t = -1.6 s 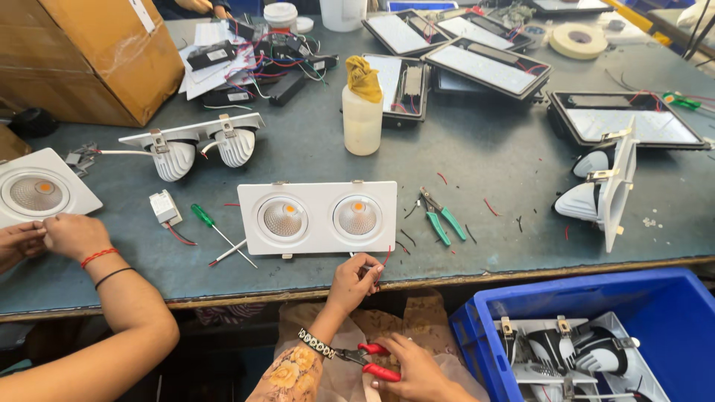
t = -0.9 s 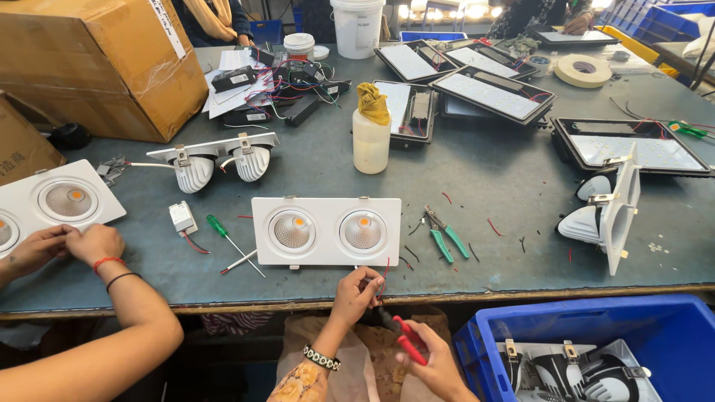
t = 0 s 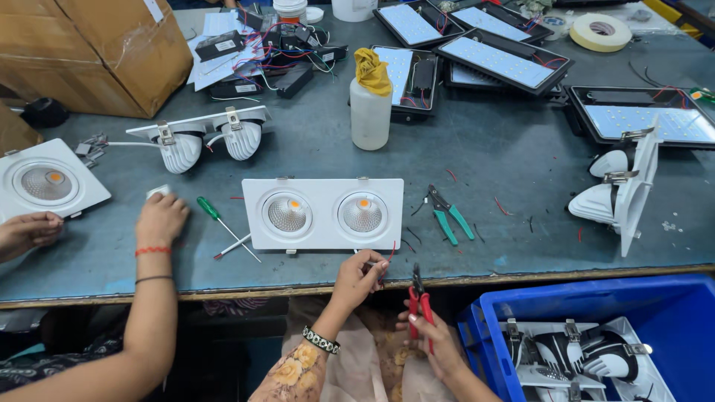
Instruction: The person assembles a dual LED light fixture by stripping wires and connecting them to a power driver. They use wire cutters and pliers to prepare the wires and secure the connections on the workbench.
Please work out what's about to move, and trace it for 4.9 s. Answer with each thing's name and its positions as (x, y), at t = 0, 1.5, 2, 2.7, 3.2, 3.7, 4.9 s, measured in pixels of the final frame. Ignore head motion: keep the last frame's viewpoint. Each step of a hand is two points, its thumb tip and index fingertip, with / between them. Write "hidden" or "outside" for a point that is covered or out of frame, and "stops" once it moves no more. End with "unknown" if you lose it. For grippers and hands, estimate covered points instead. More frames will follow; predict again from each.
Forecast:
red-handled wire cutters: (419, 305) (377, 284) (417, 299) (412, 304) (425, 302) (413, 296) (421, 285)
white fixture cable with red and black wires: (372, 266) (350, 254) stops
left hand: (385, 264)/(384, 265) (477, 194)/(502, 197) (421, 227)/(304, 163) (478, 181)/(471, 128) (452, 189)/(448, 188) (420, 125)/(445, 114) (331, 241)/(330, 237)
right hand: (415, 316)/(408, 303) (408, 312)/(397, 309) (414, 306)/(401, 301) (413, 305)/(400, 306) (420, 310)/(408, 305) (411, 305)/(400, 302) (414, 302)/(407, 286)

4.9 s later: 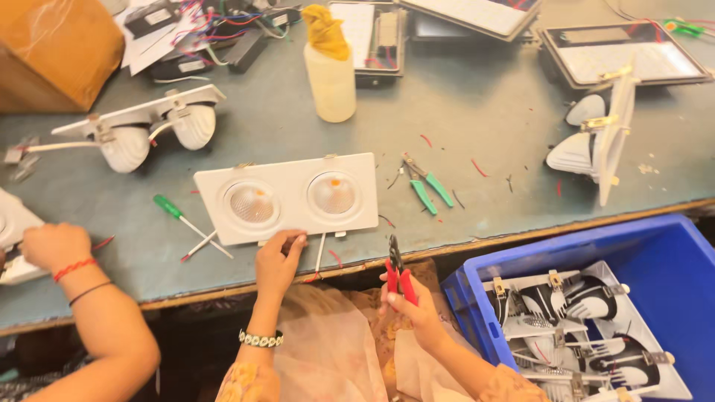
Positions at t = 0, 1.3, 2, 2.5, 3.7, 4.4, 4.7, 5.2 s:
red-handled wire cutters: (398, 275) (374, 275) (361, 295) (366, 290) (380, 271) (392, 262) (404, 253) (407, 244)
left hand: (301, 239)/(301, 234) (314, 248)/(305, 242) (312, 246)/(305, 245) (311, 244)/(304, 246) (317, 246)/(309, 244) (317, 270)/(333, 258) (310, 269)/(321, 257) (329, 266)/(332, 260)
right hand: (392, 294)/(384, 276) (373, 294)/(377, 261) (366, 313)/(367, 275) (367, 307)/(371, 269) (382, 292)/(394, 253) (380, 281)/(385, 251) (394, 271)/(392, 251) (399, 264)/(394, 246)

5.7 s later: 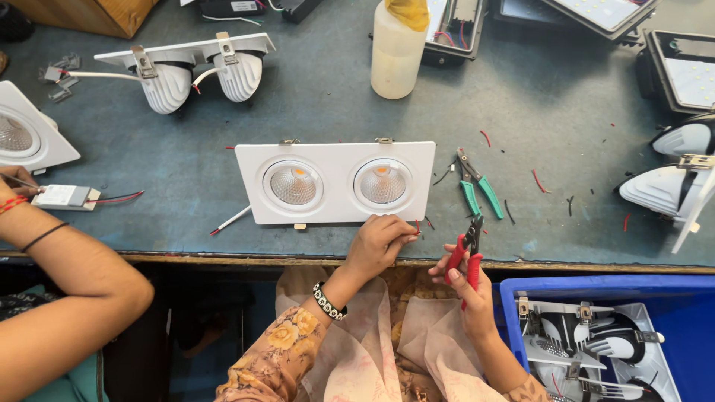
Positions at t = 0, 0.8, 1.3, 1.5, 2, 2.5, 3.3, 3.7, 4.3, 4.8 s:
red-handled wire cutters: (467, 252) (466, 253) (454, 266) (446, 275) (439, 278) (438, 277) (423, 276) stops
white fixture cable with red and black wires: (409, 230) (415, 232) (399, 226) (407, 229) (382, 222) (393, 230) (390, 244) (393, 248) stops
left hand: (413, 239)/(413, 233) (414, 239)/(415, 232) (403, 234)/(401, 229) (404, 235)/(403, 234) (381, 225)/(380, 216) (391, 234)/(393, 229) (391, 242)/(394, 242) (391, 246)/(396, 245) stops
right hand: (453, 271)/(448, 247) (452, 272)/(447, 252) (438, 286)/(443, 271) (435, 295)/(442, 270) (428, 298)/(437, 266) (425, 298)/(435, 265) (419, 299)/(429, 267) (420, 296)/(435, 265) stops

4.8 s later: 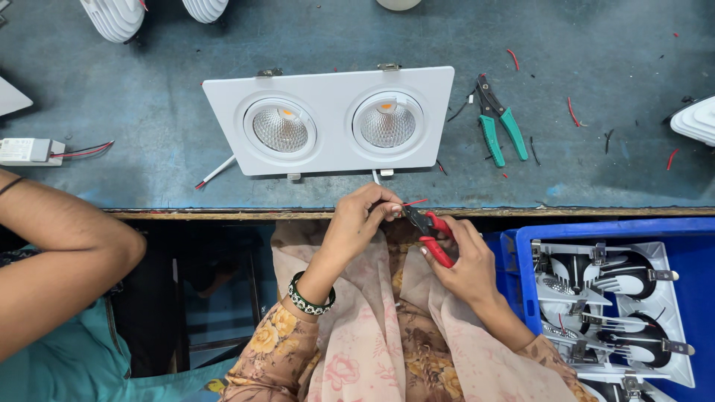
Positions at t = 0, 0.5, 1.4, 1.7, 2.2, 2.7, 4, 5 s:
red-handled wire cutters: (429, 231) (431, 234) (490, 215) (484, 217) (556, 136) (566, 134) stops
right hand: (426, 251)/(440, 217) (428, 247)/(440, 224) (473, 235)/(466, 220) (463, 240)/(462, 217) (523, 164)/(575, 128) (415, 202)/(416, 194) (420, 201)/(420, 201) (419, 201)/(420, 200)

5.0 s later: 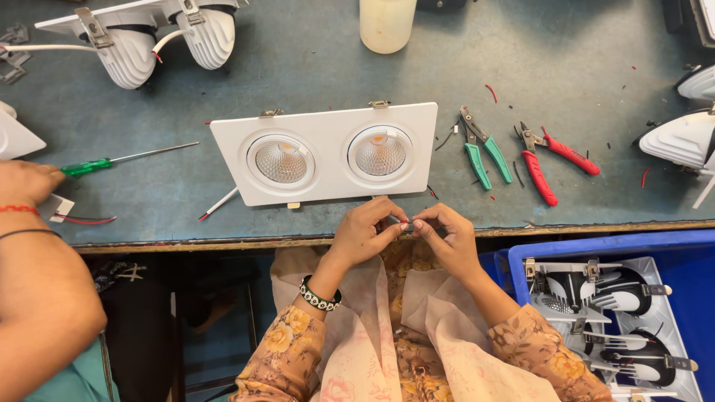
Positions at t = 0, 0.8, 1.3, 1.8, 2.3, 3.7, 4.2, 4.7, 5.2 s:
green-handled wire stripper: (480, 148) (480, 148) (480, 148) (480, 148) (480, 148) (514, 142) (479, 217) (460, 257) (438, 263)
right hand: (416, 224)/(417, 223) (413, 226)/(414, 222) (444, 209)/(444, 210) (531, 257)/(518, 242) (496, 344)/(488, 333) (516, 157)/(519, 150) (489, 216)/(472, 237) (437, 278)/(424, 273) (430, 291)/(424, 286)

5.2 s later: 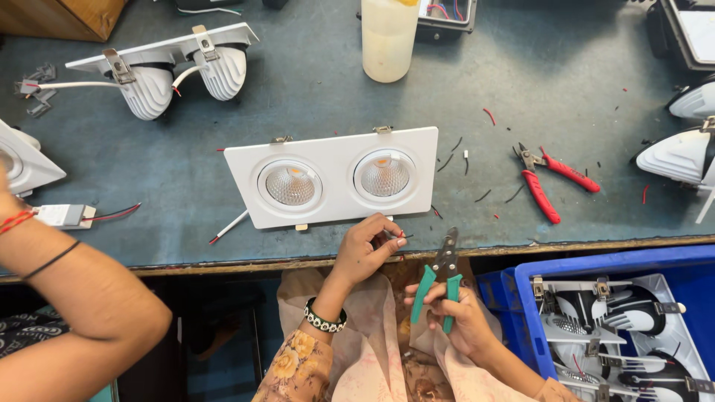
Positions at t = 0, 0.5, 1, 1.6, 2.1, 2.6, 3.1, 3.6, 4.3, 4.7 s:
green-handled wire stripper: (442, 279) (417, 265) (424, 247) (427, 245) (434, 292) (451, 258) (460, 232) (448, 227) (434, 229) (438, 233)
white fixture cable with red and black wires: (398, 237) (399, 235) (376, 216) (380, 211) (382, 212) (389, 219) (398, 223) stops
left hand: (403, 242)/(397, 237) (403, 244)/(398, 238) (378, 219)/(376, 217) (383, 215)/(379, 214) (385, 216)/(381, 216) (393, 225)/(390, 220) (401, 226)/(398, 220) (396, 228)/(393, 226) (401, 231)/(398, 225) (400, 232)/(398, 227)
right hand: (436, 307)/(430, 303) (424, 304)/(402, 286) (426, 286)/(410, 278) (431, 283)/(419, 279) (432, 328)/(406, 301) (445, 298)/(423, 268) (464, 246)/(450, 216) (460, 241)/(449, 218) (452, 242)/(438, 222) (451, 244)/(443, 230)

